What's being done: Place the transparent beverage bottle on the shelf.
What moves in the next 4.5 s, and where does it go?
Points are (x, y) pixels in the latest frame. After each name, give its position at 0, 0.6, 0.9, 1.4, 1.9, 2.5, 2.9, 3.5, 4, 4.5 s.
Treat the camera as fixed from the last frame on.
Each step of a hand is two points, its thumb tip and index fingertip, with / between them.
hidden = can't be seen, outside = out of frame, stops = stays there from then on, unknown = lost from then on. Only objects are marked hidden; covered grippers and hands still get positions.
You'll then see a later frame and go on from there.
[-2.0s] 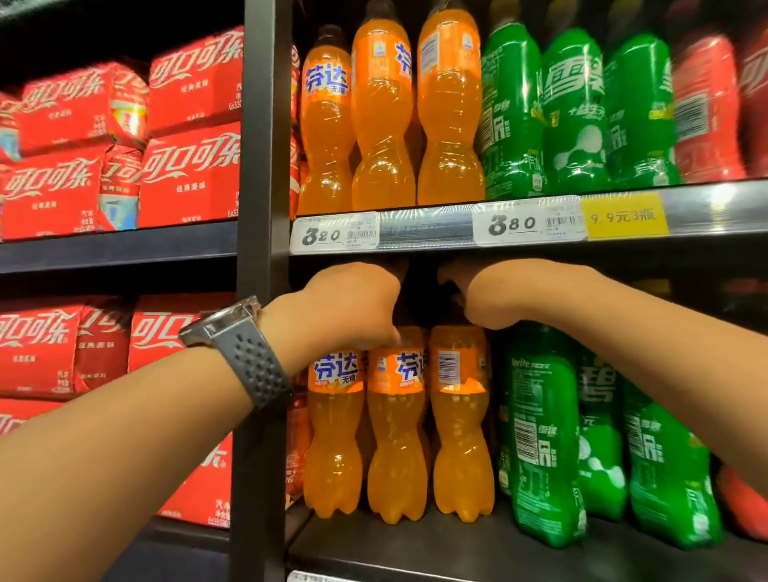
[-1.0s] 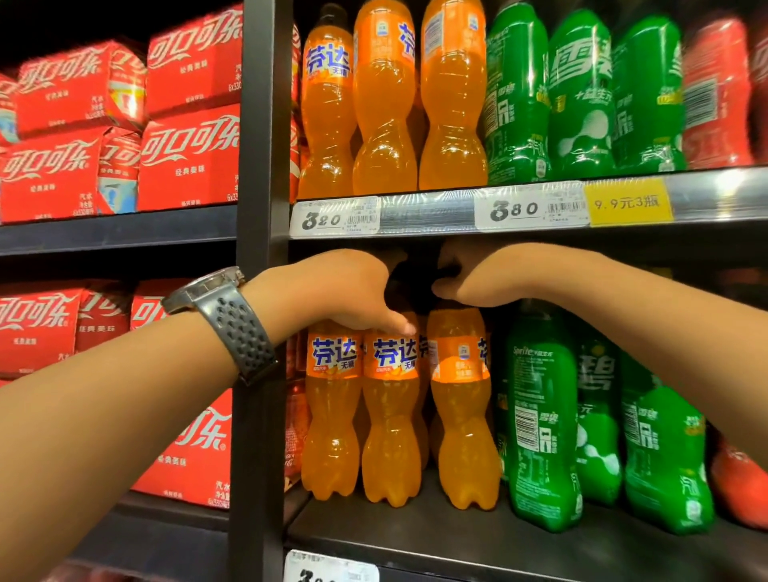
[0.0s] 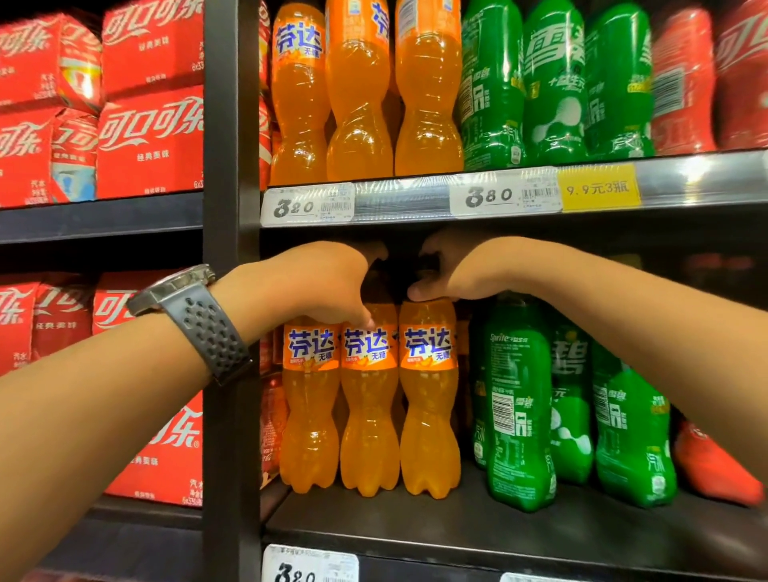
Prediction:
green Sprite bottle: (520, 398) (520, 398) (515, 397) (493, 396) (497, 398) (504, 399) stops
green Sprite bottle: (570, 394) (570, 394) (569, 387) (566, 388) (576, 398) (568, 393) (566, 391) (566, 391) (564, 390) (596, 394)
green Sprite bottle: (631, 406) (631, 406) (631, 406) (631, 406) (631, 406) (631, 406) (629, 396) (653, 398) (651, 397) (667, 398)
left hand: (380, 317)/(342, 297) (534, 277)/(518, 244) (531, 264)/(531, 242) (518, 265)/(489, 261) (525, 276)/(501, 263) (527, 284)/(515, 260) (538, 285)/(532, 259) (524, 279)/(518, 269) (586, 277)/(540, 281) (606, 268)/(576, 281)
right hand: (401, 297)/(412, 263) (555, 249)/(545, 248) (552, 274)/(550, 272) (537, 268)/(534, 268) (548, 259)/(537, 257) (551, 267)/(537, 259) (600, 269)/(590, 261) (613, 273)/(634, 262) (621, 272)/(633, 267) (629, 273)/(642, 264)

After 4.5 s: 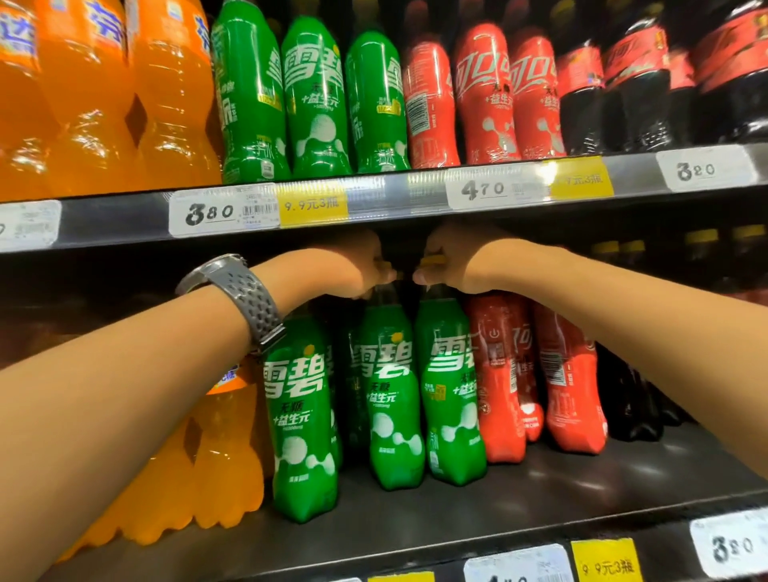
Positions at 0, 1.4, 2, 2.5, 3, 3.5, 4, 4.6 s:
green Sprite bottle: (301, 410) (348, 399) (347, 399) (350, 393) (350, 393) (348, 395) (352, 411) (352, 411)
green Sprite bottle: hidden (302, 393) (301, 394) (288, 401) (289, 402) (301, 431) stops
left hand: (395, 272)/(376, 284) (350, 274)/(347, 268) (317, 288)/(305, 295) (294, 276)/(306, 279) (308, 275)/(315, 272) (346, 281)/(336, 277) (393, 274)/(381, 248) (397, 267)/(400, 269)
right hand: (411, 275)/(427, 266) (352, 273)/(371, 273) (315, 279)/(318, 266) (321, 280)/(322, 273) (351, 264)/(365, 266) (380, 274)/(372, 276) (412, 280)/(410, 267) (422, 280)/(435, 273)

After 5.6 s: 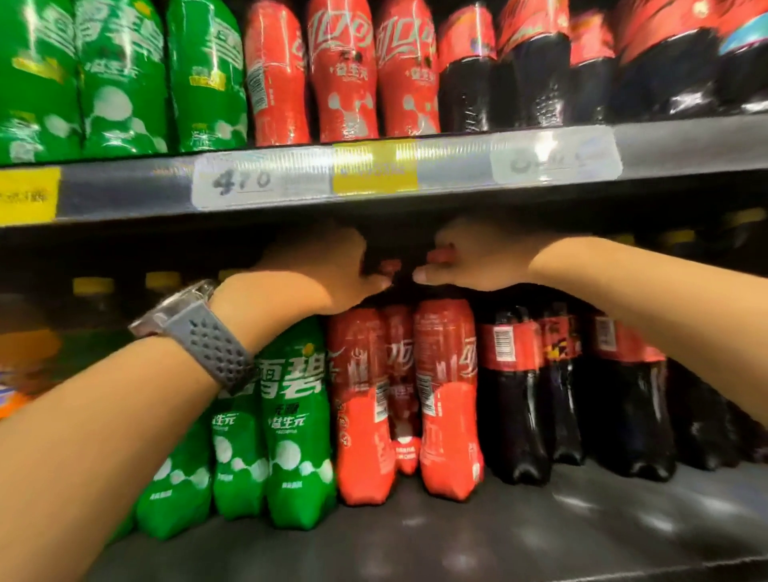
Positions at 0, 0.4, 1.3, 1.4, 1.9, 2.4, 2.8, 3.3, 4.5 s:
red-wrapped Coca-Cola bottle: (448, 396) (466, 391) stops
left hand: (390, 279)/(350, 271) (375, 285)/(358, 280) (376, 274)/(353, 275) (373, 273)/(345, 278) (372, 273)/(352, 271) (371, 274)/(346, 277) (373, 274)/(345, 278) (367, 273)/(353, 276) (360, 268)/(348, 263)
right hand: (408, 275)/(445, 267) (423, 272)/(457, 263) (427, 272)/(457, 263) (427, 270)/(456, 264) (366, 272)/(381, 271) (383, 271)/(393, 276) (381, 264)/(386, 269) (385, 266)/(381, 268) (434, 270)/(445, 264)

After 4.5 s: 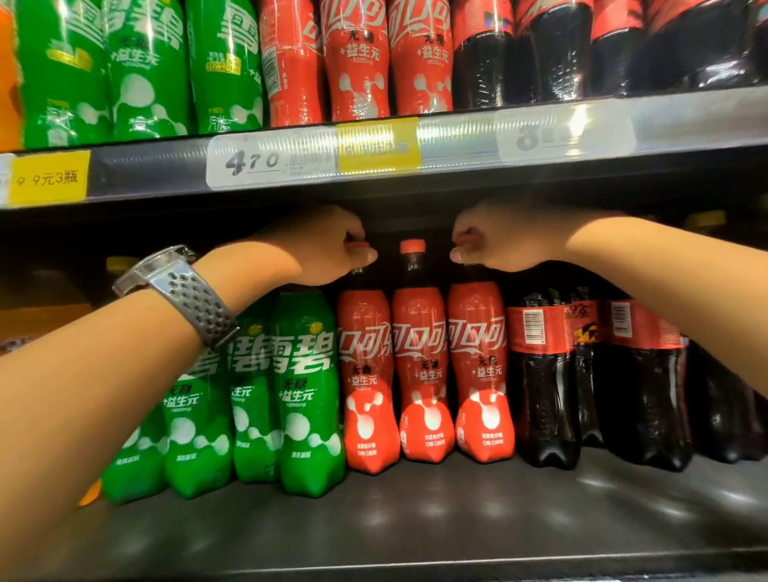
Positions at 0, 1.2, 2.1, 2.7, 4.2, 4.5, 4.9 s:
green Sprite bottle: (307, 388) (302, 385) (359, 433) stops
red-wrapped Coca-Cola bottle: (367, 378) (376, 398) stops
left hand: (374, 251)/(363, 246) (288, 231)/(292, 227) (547, 238)/(531, 211) (551, 244)/(533, 236) (554, 245)/(537, 246) (549, 245)/(537, 239) (561, 244)/(555, 234)
right hand: (447, 253)/(460, 247) (289, 266)/(306, 239) (577, 228)/(576, 227) (596, 249)/(590, 232) (555, 241)/(558, 242) (558, 242)/(563, 248) (563, 239)/(572, 246)

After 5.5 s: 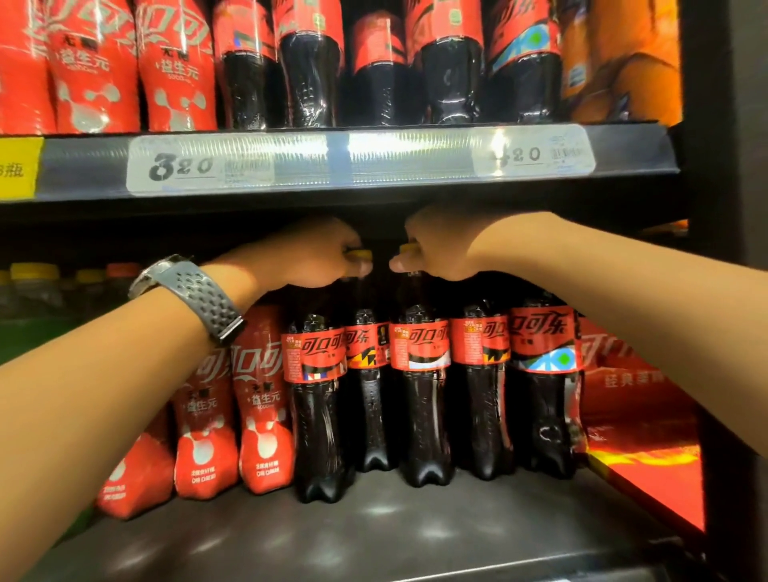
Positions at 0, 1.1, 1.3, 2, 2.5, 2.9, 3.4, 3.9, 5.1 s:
green Sprite bottle: (36, 483) (36, 483) (36, 483) (36, 483) (36, 483) (36, 483) (36, 483) (36, 483) (30, 424)
left hand: (371, 267)/(354, 272) (366, 267)/(355, 271) (362, 267)/(356, 276) (366, 268)/(363, 271) (288, 238)/(289, 250) (270, 292)/(280, 249) (276, 274)/(279, 248) (101, 260)/(129, 241) (6, 292)/outside
right hand: (387, 260)/(424, 254) (460, 257)/(471, 251) (500, 261)/(489, 251) unknown

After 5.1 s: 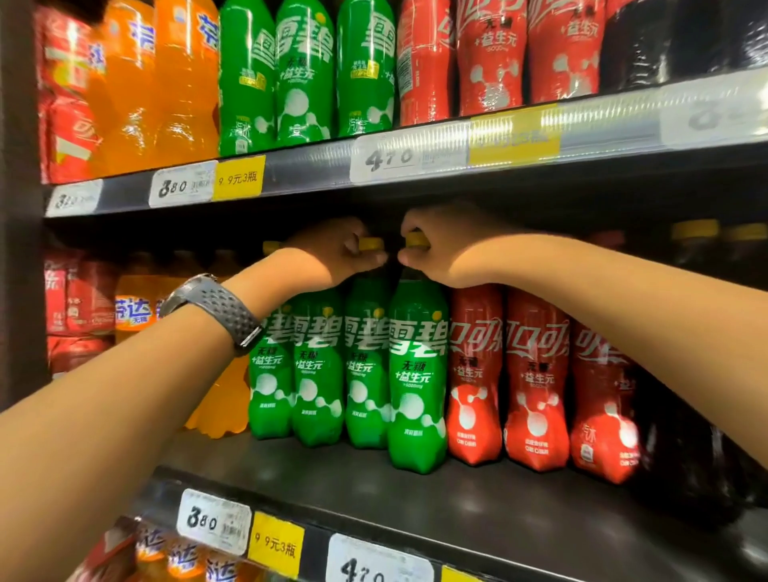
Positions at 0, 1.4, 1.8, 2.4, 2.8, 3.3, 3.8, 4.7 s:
green Sprite bottle: (366, 360) (388, 373) stops
red-wrapped Coca-Cola bottle: (475, 372) (480, 371) (477, 370) (481, 368) (480, 367) (491, 360) stops
left hand: (385, 257)/(364, 250) (490, 255)/(481, 224) (478, 248)/(478, 251) (479, 247)/(470, 253) (477, 250)/(472, 256) (487, 253)/(485, 260) (527, 220)/(530, 234) (453, 304)/(455, 265)
right hand: (393, 248)/(401, 227) (530, 246)/(541, 243) (597, 248)/(602, 255) (568, 241)/(560, 225) (520, 247)/(536, 248) (529, 244)/(529, 246) (564, 246)/(583, 244) (518, 254)/(527, 241)

